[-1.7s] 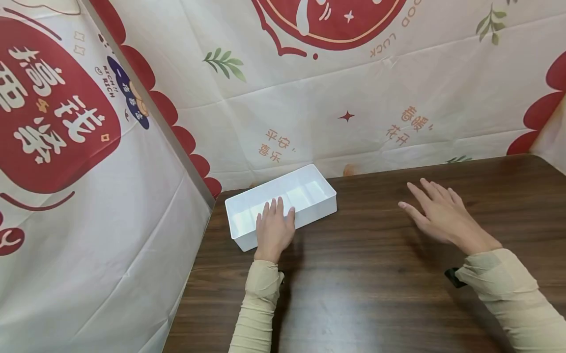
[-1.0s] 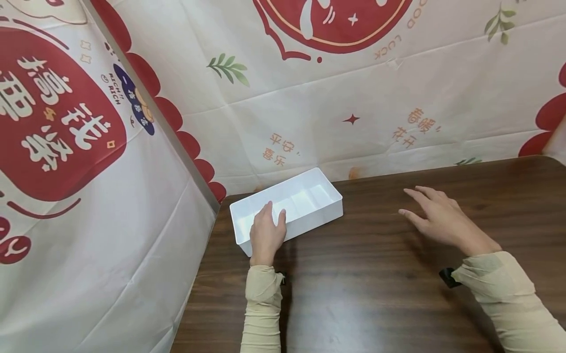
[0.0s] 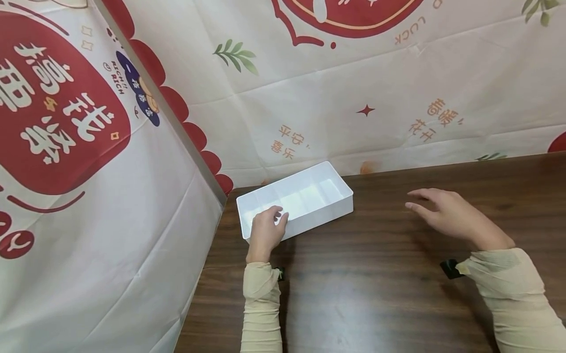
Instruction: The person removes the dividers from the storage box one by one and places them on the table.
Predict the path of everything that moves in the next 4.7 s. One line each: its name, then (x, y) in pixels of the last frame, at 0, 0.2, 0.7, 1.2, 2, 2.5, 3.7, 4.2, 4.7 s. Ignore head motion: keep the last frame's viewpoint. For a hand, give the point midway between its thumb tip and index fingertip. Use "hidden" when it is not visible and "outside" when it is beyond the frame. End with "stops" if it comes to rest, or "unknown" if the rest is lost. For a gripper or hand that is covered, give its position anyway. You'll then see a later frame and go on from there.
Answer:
white plastic storage box: (295, 202) (295, 202) (295, 203) (299, 201) (324, 202) (344, 205) (370, 214) (372, 218) (375, 220)
left hand: (294, 211) (298, 217) (299, 224) (304, 225) (329, 228) (348, 233) (363, 235) (319, 215) (315, 220)
right hand: (416, 200) (412, 204) (412, 206) (412, 209) (412, 210) (406, 211) (418, 237) (422, 243) (429, 248)

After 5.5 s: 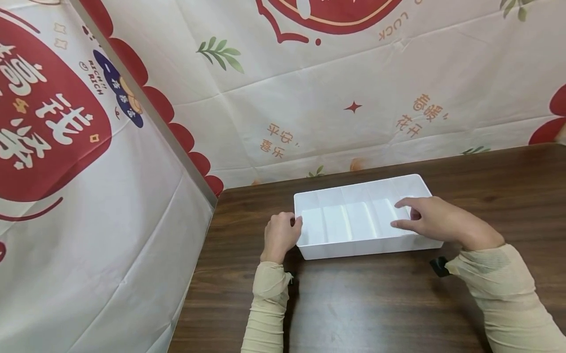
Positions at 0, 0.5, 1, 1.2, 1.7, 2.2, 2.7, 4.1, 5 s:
right hand: (401, 217) (407, 202) (409, 205) (409, 207) (411, 205) (408, 210) (409, 212) (407, 208) (407, 206)

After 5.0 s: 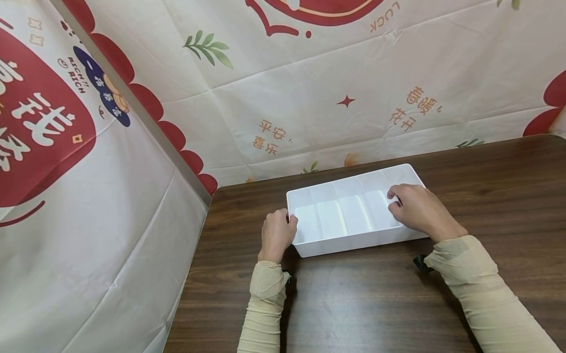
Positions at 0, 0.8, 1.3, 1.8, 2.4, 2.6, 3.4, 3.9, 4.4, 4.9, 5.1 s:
right hand: (402, 201) (402, 200) (401, 198) (402, 196) (402, 194) (402, 194) (404, 192) (405, 191) (405, 189) stops

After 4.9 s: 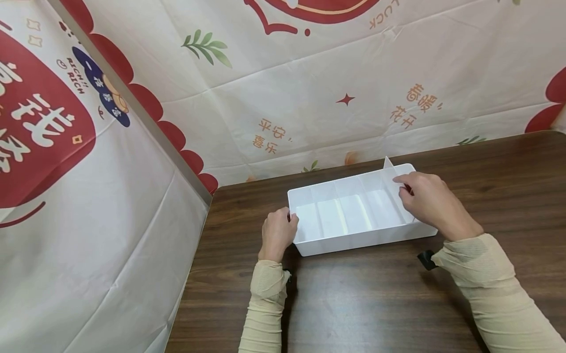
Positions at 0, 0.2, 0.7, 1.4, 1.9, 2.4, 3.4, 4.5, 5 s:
white plastic divider: (400, 188) (399, 187) (401, 184) (415, 175) (462, 161) (472, 167) (460, 180) (458, 185) (458, 186)
right hand: (407, 185) (408, 184) (410, 180) (427, 172) (471, 159) (476, 165) (471, 177) (482, 180) (483, 182)

